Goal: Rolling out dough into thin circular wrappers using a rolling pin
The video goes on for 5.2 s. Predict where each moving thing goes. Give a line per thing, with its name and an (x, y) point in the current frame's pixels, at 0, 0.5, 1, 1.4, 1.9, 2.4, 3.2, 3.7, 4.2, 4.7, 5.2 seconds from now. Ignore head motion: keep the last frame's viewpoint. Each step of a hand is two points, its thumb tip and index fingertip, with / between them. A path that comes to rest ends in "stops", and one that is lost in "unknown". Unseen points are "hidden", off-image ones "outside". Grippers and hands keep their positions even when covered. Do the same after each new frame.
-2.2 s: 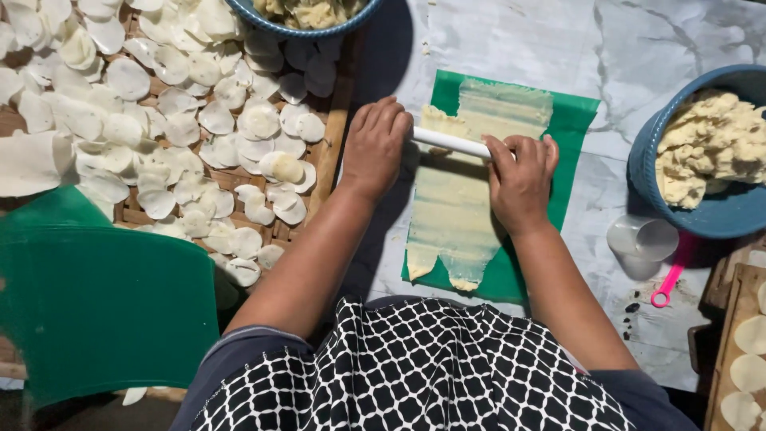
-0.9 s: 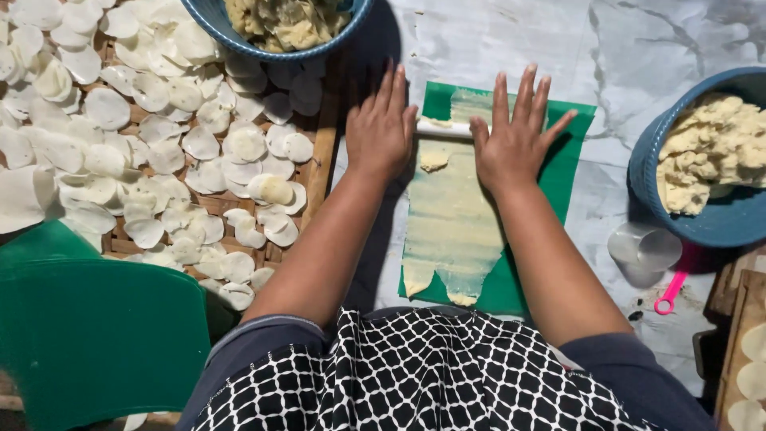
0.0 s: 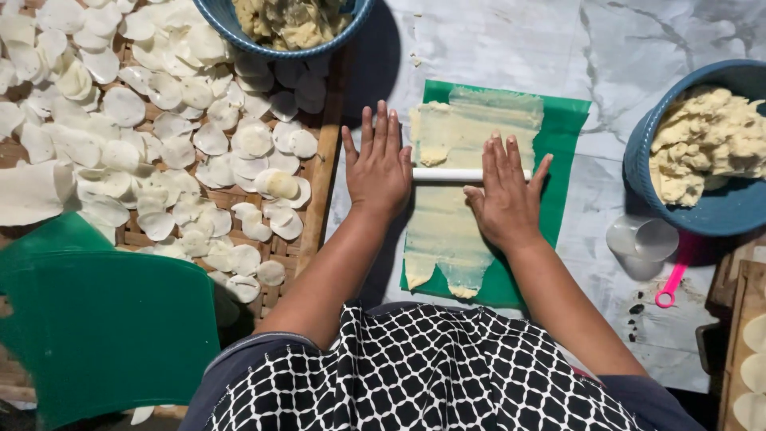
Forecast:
white rolling pin: (467, 175) (453, 137) (457, 123) (459, 105) (462, 108) (459, 105) (465, 94) (460, 91) (461, 113) (458, 140) (445, 220)
left hand: (409, 143)/(393, 107) (423, 69)/(410, 30) (417, 87)/(404, 49) (418, 33)/outside (414, 76)/(399, 37) (418, 56)/(396, 15) (425, 36)/outside (423, 40)/outside (421, 88)/(400, 45) (416, 107)/(395, 66) (388, 190)/(377, 160)
right hand: (469, 178)/(486, 140) (472, 103)/(497, 60) (469, 108)/(489, 72) (471, 63)/(495, 21) (472, 67)/(505, 28) (468, 55)/(502, 10) (488, 107)/(477, 71) (468, 78)/(495, 31) (458, 128)/(489, 81) (472, 134)/(497, 94) (480, 223)/(472, 211)

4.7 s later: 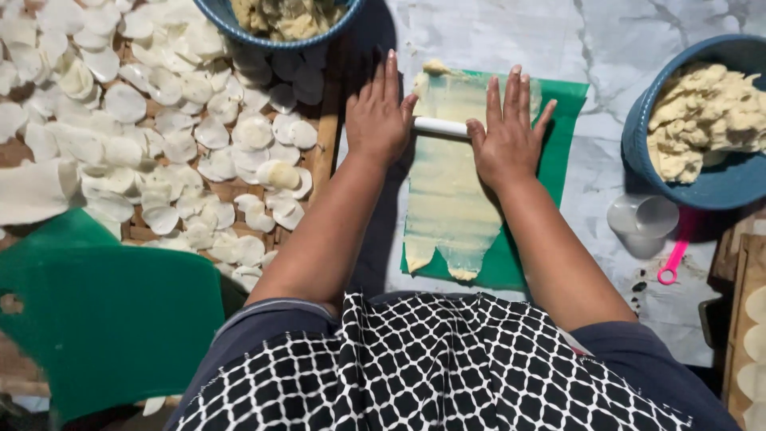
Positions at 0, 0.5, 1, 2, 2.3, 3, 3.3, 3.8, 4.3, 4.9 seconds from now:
white rolling pin: (457, 129) (448, 207) (452, 247) (466, 261) (463, 257) (461, 260) (461, 258) (462, 253) (451, 219) (472, 218)
small lump of dough: hidden hidden hidden hidden hidden hidden hidden (750, 123) (527, 212) (533, 226)
thin sheet of dough: (455, 175) (463, 173) (463, 173) (471, 159) stops
left hand: (415, 97)/(393, 59) (390, 179)/(378, 151) (407, 229)/(396, 192) (380, 269)/(402, 244) (380, 261)/(402, 241) (378, 260)/(394, 247) (376, 262)/(394, 247) (378, 258)/(391, 244) (372, 244)/(378, 233) (390, 225)/(393, 215)
right hand: (471, 122)/(494, 81) (483, 210)/(475, 198) (472, 250)/(482, 213) (653, 150)/(706, 150) (662, 149)/(702, 152) (670, 151)/(704, 143) (646, 145)/(704, 145) (726, 120)/(742, 126) (521, 237)/(522, 217) (554, 240)/(559, 222)

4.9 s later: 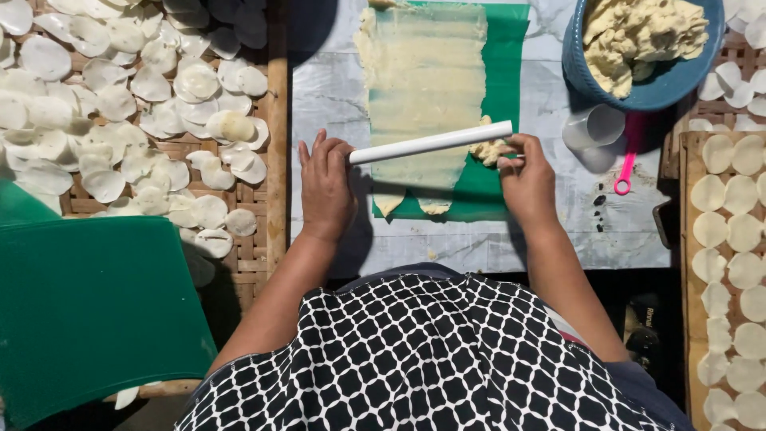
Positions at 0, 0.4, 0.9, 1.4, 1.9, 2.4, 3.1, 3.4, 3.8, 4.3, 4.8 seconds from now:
white rolling pin: (431, 142) (473, 151) (483, 167) (488, 136) (484, 130) (485, 146) (480, 159) (476, 146) (482, 163) (479, 160) (483, 141)
left hand: (351, 162)/(352, 150) (423, 145)/(418, 128) (432, 167)/(426, 133) (447, 129)/(437, 95) (450, 118)/(437, 82) (447, 100)/(434, 64) (442, 118)/(426, 73) (438, 92)/(417, 52) (440, 118)/(419, 71) (447, 112)/(423, 71) (436, 122)/(426, 83)
right hand: (512, 159)/(514, 139) (505, 137)/(516, 110) (502, 174)/(522, 139) (499, 144)/(521, 102) (495, 134)/(521, 93) (522, 115)/(528, 92) (507, 136)/(535, 101) (507, 113)/(535, 80) (519, 131)/(535, 105) (512, 130)/(531, 98) (501, 143)/(528, 110)

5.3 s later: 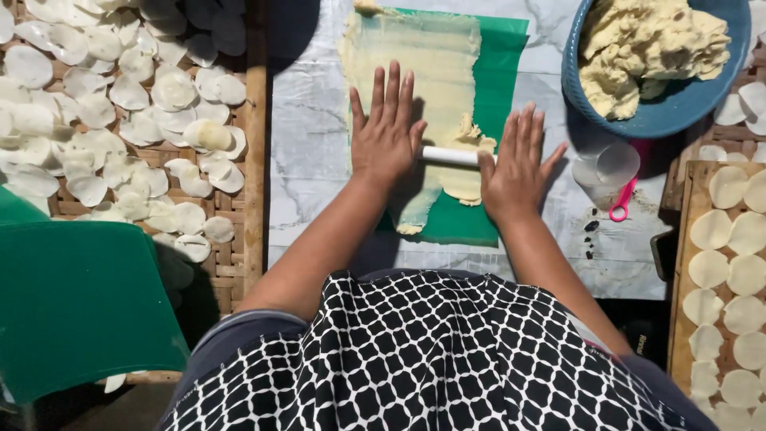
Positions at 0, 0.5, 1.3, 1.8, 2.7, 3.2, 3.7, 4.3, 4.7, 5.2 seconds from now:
white rolling pin: (461, 157) (461, 155) (428, 138) (430, 117) (433, 99) (431, 111) (425, 133) (433, 89) (434, 106) (442, 123)
small lump of dough: (466, 164) (467, 163) (466, 163) (465, 159) (469, 135) (465, 147) (464, 145) (456, 153) (463, 140) (469, 146)
thin sheet of dough: (416, 108) (416, 108) (413, 102) (417, 116) (421, 104) (419, 109) (420, 110) (401, 110) (413, 106) (422, 108)
left hand: (423, 118)/(407, 70) (428, 111)/(423, 74) (431, 135)/(426, 129) (445, 103)/(436, 60) (440, 85)/(425, 43) (436, 91)/(424, 53) (429, 143)/(412, 98) (420, 182)/(394, 141) (399, 91)/(391, 88) (391, 59)/(386, 23)
right hand: (481, 147)/(514, 109) (477, 146)/(514, 109) (485, 169)/(490, 146) (475, 122)/(501, 83) (478, 99)/(511, 59) (473, 119)/(505, 80) (453, 175)/(493, 130) (430, 54)/(455, 4) (508, 76)/(529, 40) (493, 116)/(521, 66)

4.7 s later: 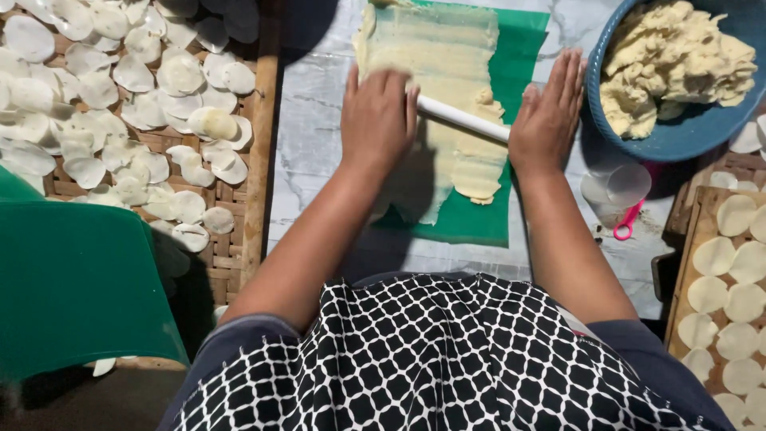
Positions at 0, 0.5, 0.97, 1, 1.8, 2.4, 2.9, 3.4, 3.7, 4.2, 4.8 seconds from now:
white rolling pin: (452, 116) (459, 134) (432, 133) (436, 132) (468, 132) (467, 94) (470, 86) (467, 73) (468, 68) (471, 83) (457, 46)
thin sheet of dough: (431, 115) (440, 118) (429, 115) (429, 115) (440, 122) (447, 112) stops
left hand: (419, 99)/(410, 95) (413, 66)/(411, 28) (367, 101)/(365, 82) (374, 109)/(371, 93) (431, 107)/(428, 68) (447, 38)/outside (449, 43)/outside (452, 3)/outside outside (443, 35)/outside (452, 11)/outside
right hand: (530, 93)/(556, 57) (511, 130)/(545, 83) (483, 159)/(494, 145) (480, 161)/(491, 147) (520, 153)/(518, 123) (500, 71)/(532, 30) (512, 78)/(534, 35) (514, 37)/(542, 1) (525, 11)/outside (502, 114)/(509, 92) (499, 66)/(521, 14)

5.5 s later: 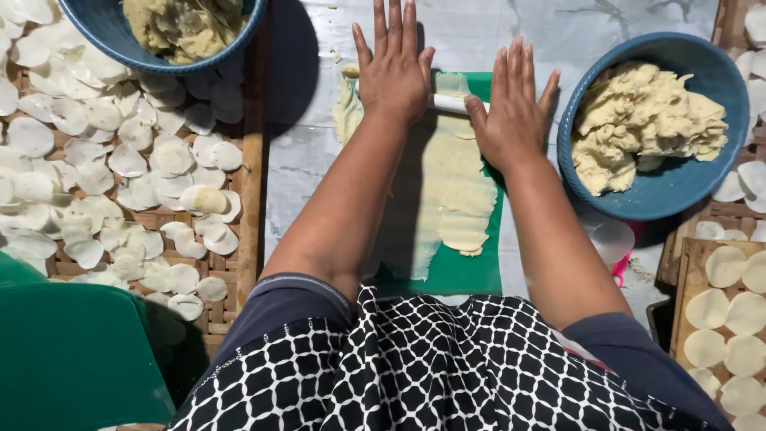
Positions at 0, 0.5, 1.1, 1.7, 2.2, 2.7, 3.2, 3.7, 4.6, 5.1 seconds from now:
white rolling pin: (443, 103) (435, 95) (430, 91) (417, 92) (401, 177) (394, 208) (391, 235) (390, 248) (401, 295) (419, 218)
thin sheet of dough: (429, 174) (428, 173) (430, 176) (413, 171) (404, 172) (397, 179) (397, 191) (392, 197) (405, 205) (419, 187)
left hand: (429, 52)/(409, 6) (425, 40)/outside (427, 19)/outside (293, 80)/(284, 47) (351, 128)/(319, 90) (340, 174)/(315, 138) (347, 205)/(322, 167) (340, 199)/(308, 162) (343, 292)/(328, 262) (414, 214)/(403, 173)
right hand: (466, 97)/(500, 53) (466, 74)/(498, 32) (474, 52)/(509, 13) (488, 115)/(475, 91) (423, 146)/(427, 112) (432, 182)/(445, 148) (420, 224)/(437, 189) (419, 213)/(430, 176) (443, 296)/(435, 286) (463, 232)/(490, 197)

